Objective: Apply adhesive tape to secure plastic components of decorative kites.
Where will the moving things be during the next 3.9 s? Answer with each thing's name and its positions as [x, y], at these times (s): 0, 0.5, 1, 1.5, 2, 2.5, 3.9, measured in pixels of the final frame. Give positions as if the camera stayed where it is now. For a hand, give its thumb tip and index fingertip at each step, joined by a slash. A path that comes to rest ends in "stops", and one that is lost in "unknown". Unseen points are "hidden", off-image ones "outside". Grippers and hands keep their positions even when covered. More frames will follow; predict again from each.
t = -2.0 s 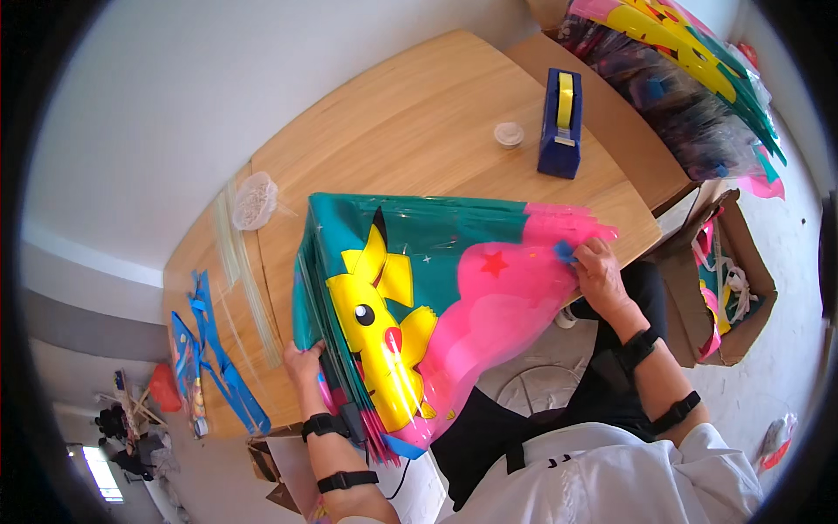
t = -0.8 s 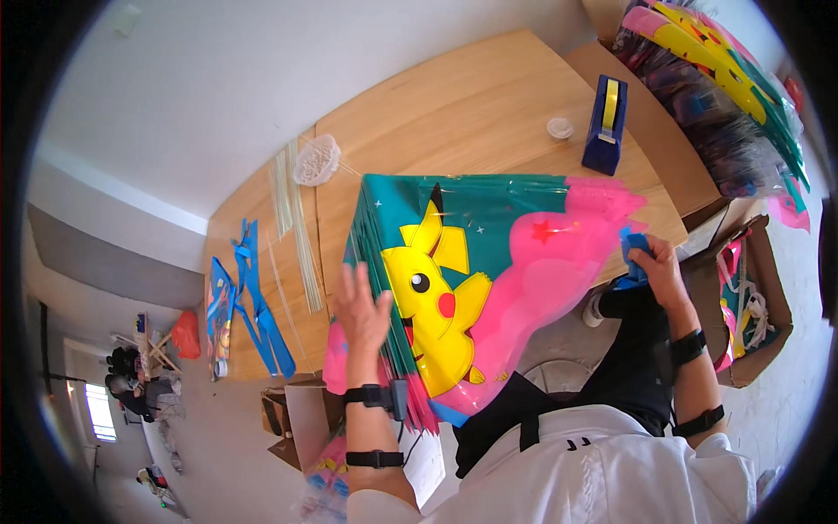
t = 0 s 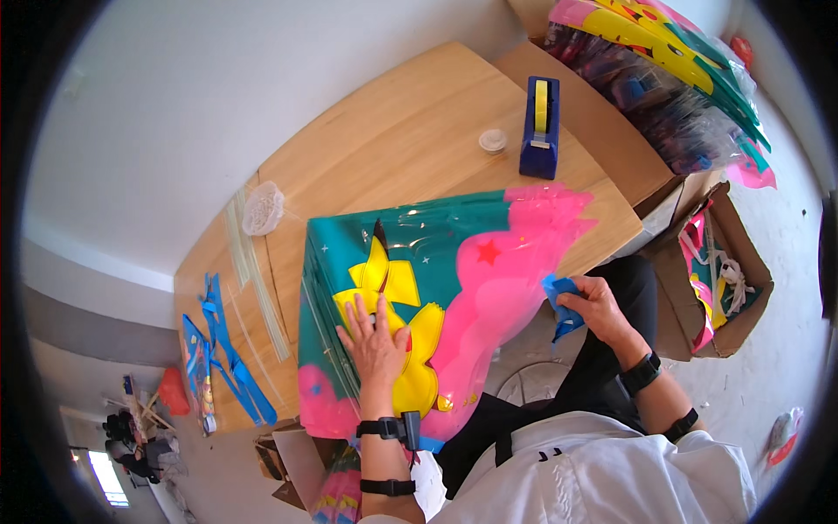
stack of Pikachu plastic kite sheets: [412, 301] [429, 281] [443, 261] [464, 251] stops
bunch of blue plastic ribbons: [563, 301] [576, 272] [567, 258] [563, 257] [562, 255] [560, 260] [554, 258]
left hand: [403, 331]/[380, 299] [519, 253]/[511, 211] [508, 236]/[490, 195] [516, 236]/[509, 201] [551, 282]/[552, 245] [550, 282]/[553, 242] [525, 257]/[533, 225]
right hand: [559, 298]/[559, 303] [575, 273]/[579, 275] [568, 262]/[572, 260] [567, 261]/[572, 258] [564, 255]/[569, 252] [572, 289]/[573, 273] [567, 286]/[567, 272]

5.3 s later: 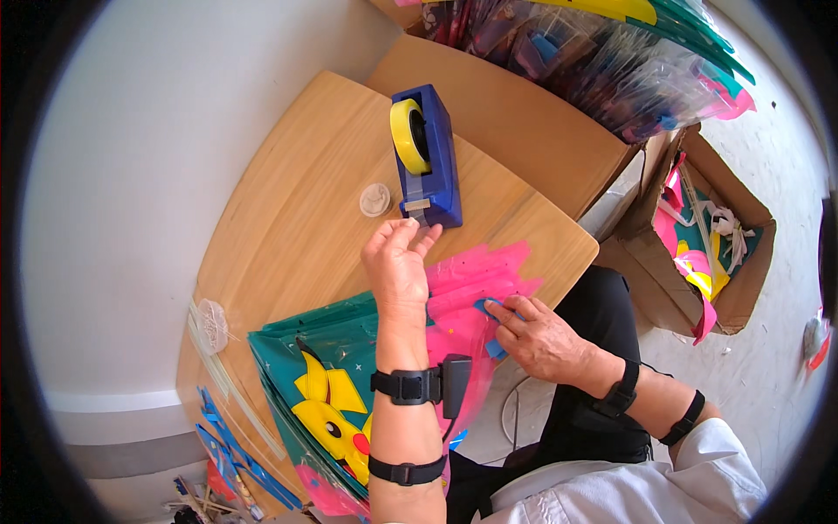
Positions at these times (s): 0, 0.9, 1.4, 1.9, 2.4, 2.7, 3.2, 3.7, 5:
bunch of blue plastic ribbons: [491, 321] [494, 321] [492, 324] [493, 327] [493, 321] [491, 322] [519, 327] [497, 374] [505, 324]
piece of clear tape: [416, 217] [480, 302] [481, 299] [482, 300] [480, 300] hidden hidden hidden hidden
left hand: [408, 220]/[409, 223] [473, 302]/[464, 300] [474, 298]/[471, 293] [473, 295]/[472, 287] [467, 295]/[450, 275] [442, 277]/[431, 273] [452, 295]/[449, 293] [443, 312]/[450, 296] [381, 225]/[366, 198]
right hand: [515, 350]/[507, 331] [516, 349]/[512, 332] [513, 349]/[507, 331] [515, 351]/[509, 333] [514, 349]/[510, 332] [513, 350]/[508, 333] [539, 354]/[540, 341] [515, 400]/[514, 391] [510, 330]/[508, 344]

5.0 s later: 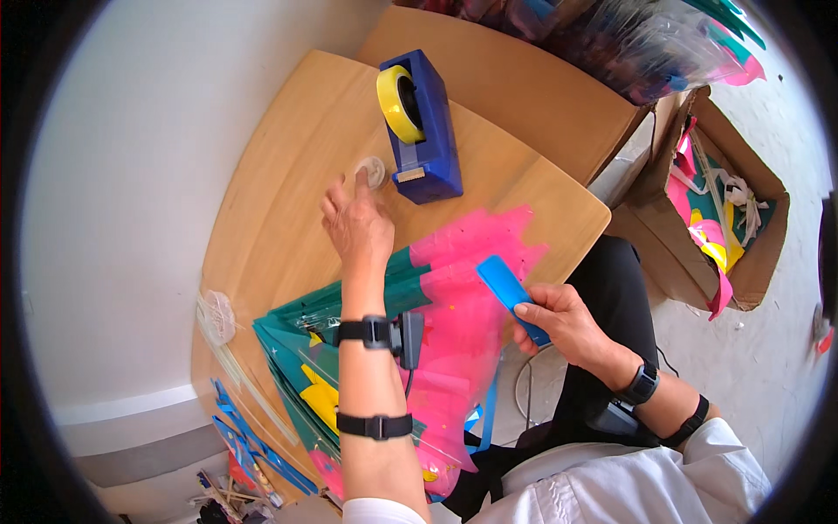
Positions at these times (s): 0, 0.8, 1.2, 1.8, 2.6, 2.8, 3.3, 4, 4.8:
bunch of blue plastic ribbons: [512, 299] [507, 301] [512, 317] [514, 307] [489, 293] stops
left hand: [377, 200]/[360, 173] [480, 282]/[475, 286] [495, 306]/[492, 314] [485, 309]/[484, 312] [475, 278]/[468, 292] [476, 277]/[469, 291] [474, 274]/[466, 289] [475, 271]/[464, 287] [381, 176]/[384, 174]
right hand: [518, 305]/[517, 321] [511, 314]/[512, 324] [509, 319]/[506, 333] [518, 314]/[514, 312] [510, 312]/[499, 287] [507, 309]/[496, 281] [502, 307]/[496, 275] stops

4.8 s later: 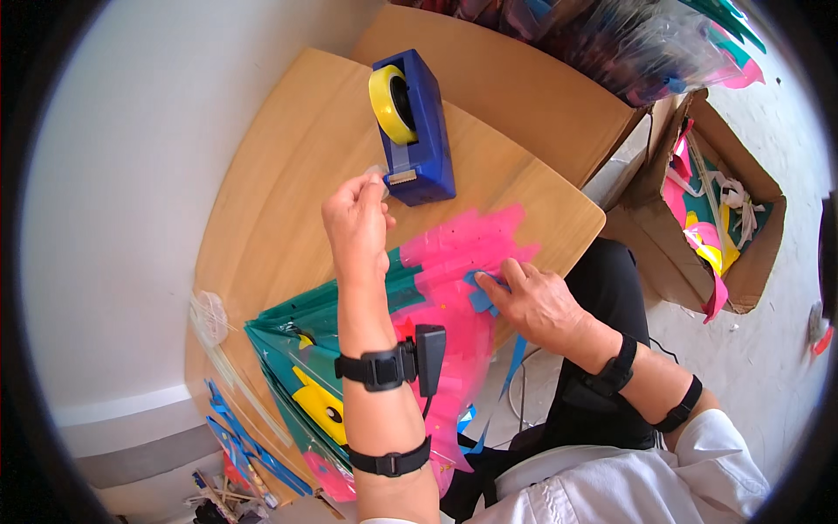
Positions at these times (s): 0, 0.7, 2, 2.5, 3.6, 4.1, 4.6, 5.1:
stack of Pikachu plastic kite sheets: [399, 347] [399, 347] [399, 347] [399, 347] [399, 347] [353, 358] [381, 353] [400, 351]
bunch of blue plastic ribbons: [482, 292] [481, 291] [483, 293] [481, 292] [483, 296] [505, 333] [527, 315] [509, 321]
piece of clear tape: hidden [398, 186] [478, 274] [471, 274] [471, 274] hidden hidden hidden
left hand: [376, 177]/[379, 174] [388, 183]/[392, 193] [467, 275]/[467, 268] [458, 280]/[467, 261] [457, 268]/[443, 238] [451, 290]/[448, 262] [434, 471]/[429, 467] [490, 310]/[484, 323]
right hand: [507, 304]/[489, 273] [504, 308]/[491, 273] [505, 304]/[491, 275] [504, 304]/[491, 275] [504, 306]/[493, 278] [524, 330]/[499, 308] [519, 321]/[517, 330] [505, 330]/[503, 337]

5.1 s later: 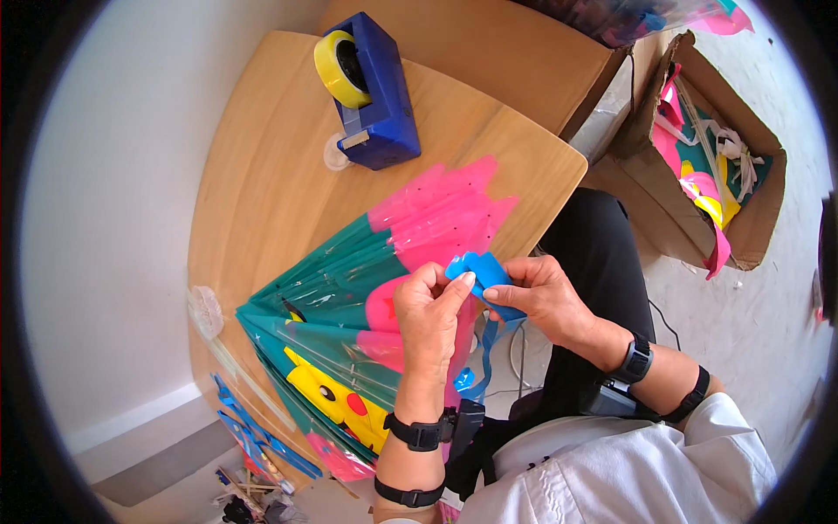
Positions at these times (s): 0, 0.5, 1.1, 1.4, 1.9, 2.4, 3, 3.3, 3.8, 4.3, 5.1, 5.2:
bunch of blue plastic ribbons: [490, 282] [489, 283] [471, 265] [471, 259] stops
piece of clear tape: hidden hidden hidden hidden hidden hidden hidden [354, 122] [349, 142] [401, 176] [460, 238] [460, 240]
left hand: [468, 271]/[463, 285] [461, 280]/[457, 282] [457, 253]/[445, 258] [457, 247]/[443, 253] [456, 240]/[443, 250] [455, 239]/[443, 251] [342, 135]/[346, 135] [350, 129]/[349, 130] [344, 154]/[342, 154] [408, 185]/[407, 186] [451, 234]/[445, 228] [452, 233]/[446, 227]
right hand: [485, 292]/[485, 299] [498, 278]/[491, 280] [498, 282]/[488, 260] [507, 273]/[488, 254] [501, 273]/[494, 252] [499, 270]/[483, 240] [496, 266]/[484, 241] stops

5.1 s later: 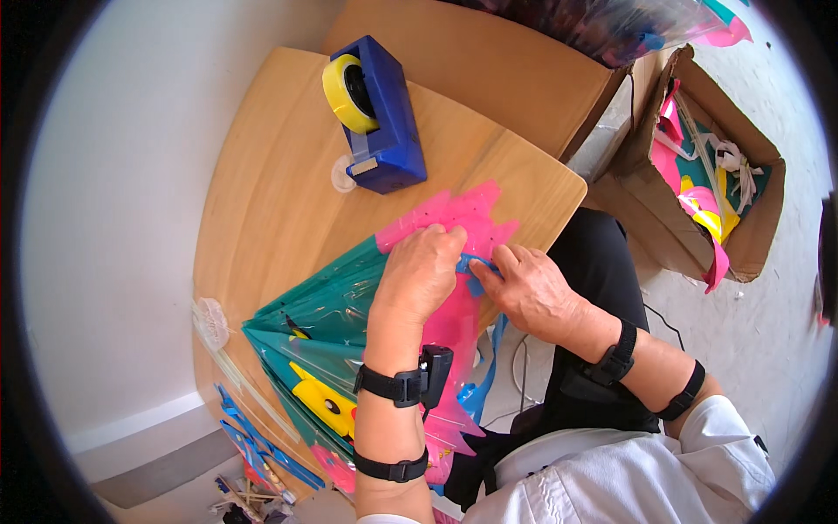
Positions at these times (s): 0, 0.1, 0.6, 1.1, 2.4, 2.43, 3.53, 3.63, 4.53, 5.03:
stack of Pikachu plastic kite sheets: [360, 341] [360, 341] [344, 348] [369, 339] stops
bunch of blue plastic ribbons: [475, 275] [475, 277] [483, 305] [524, 308] [497, 307] [498, 307] [468, 279] stops
left hand: [453, 255]/[448, 250] [455, 254]/[449, 249] [409, 250]/[394, 235] [421, 450]/[422, 445] [461, 303]/[456, 303] [461, 301]/[455, 301] [453, 261]/[447, 274] [454, 260]/[446, 274] [353, 157]/[356, 157] [352, 174]/[351, 178]
right hand: [492, 287]/[488, 266] [493, 286]/[488, 266] [505, 312]/[482, 284] [513, 307]/[506, 309] [492, 310]/[490, 311] [492, 312]/[491, 311] [490, 296]/[476, 264] [490, 295]/[477, 262] [495, 285]/[473, 258] [488, 282]/[484, 260]

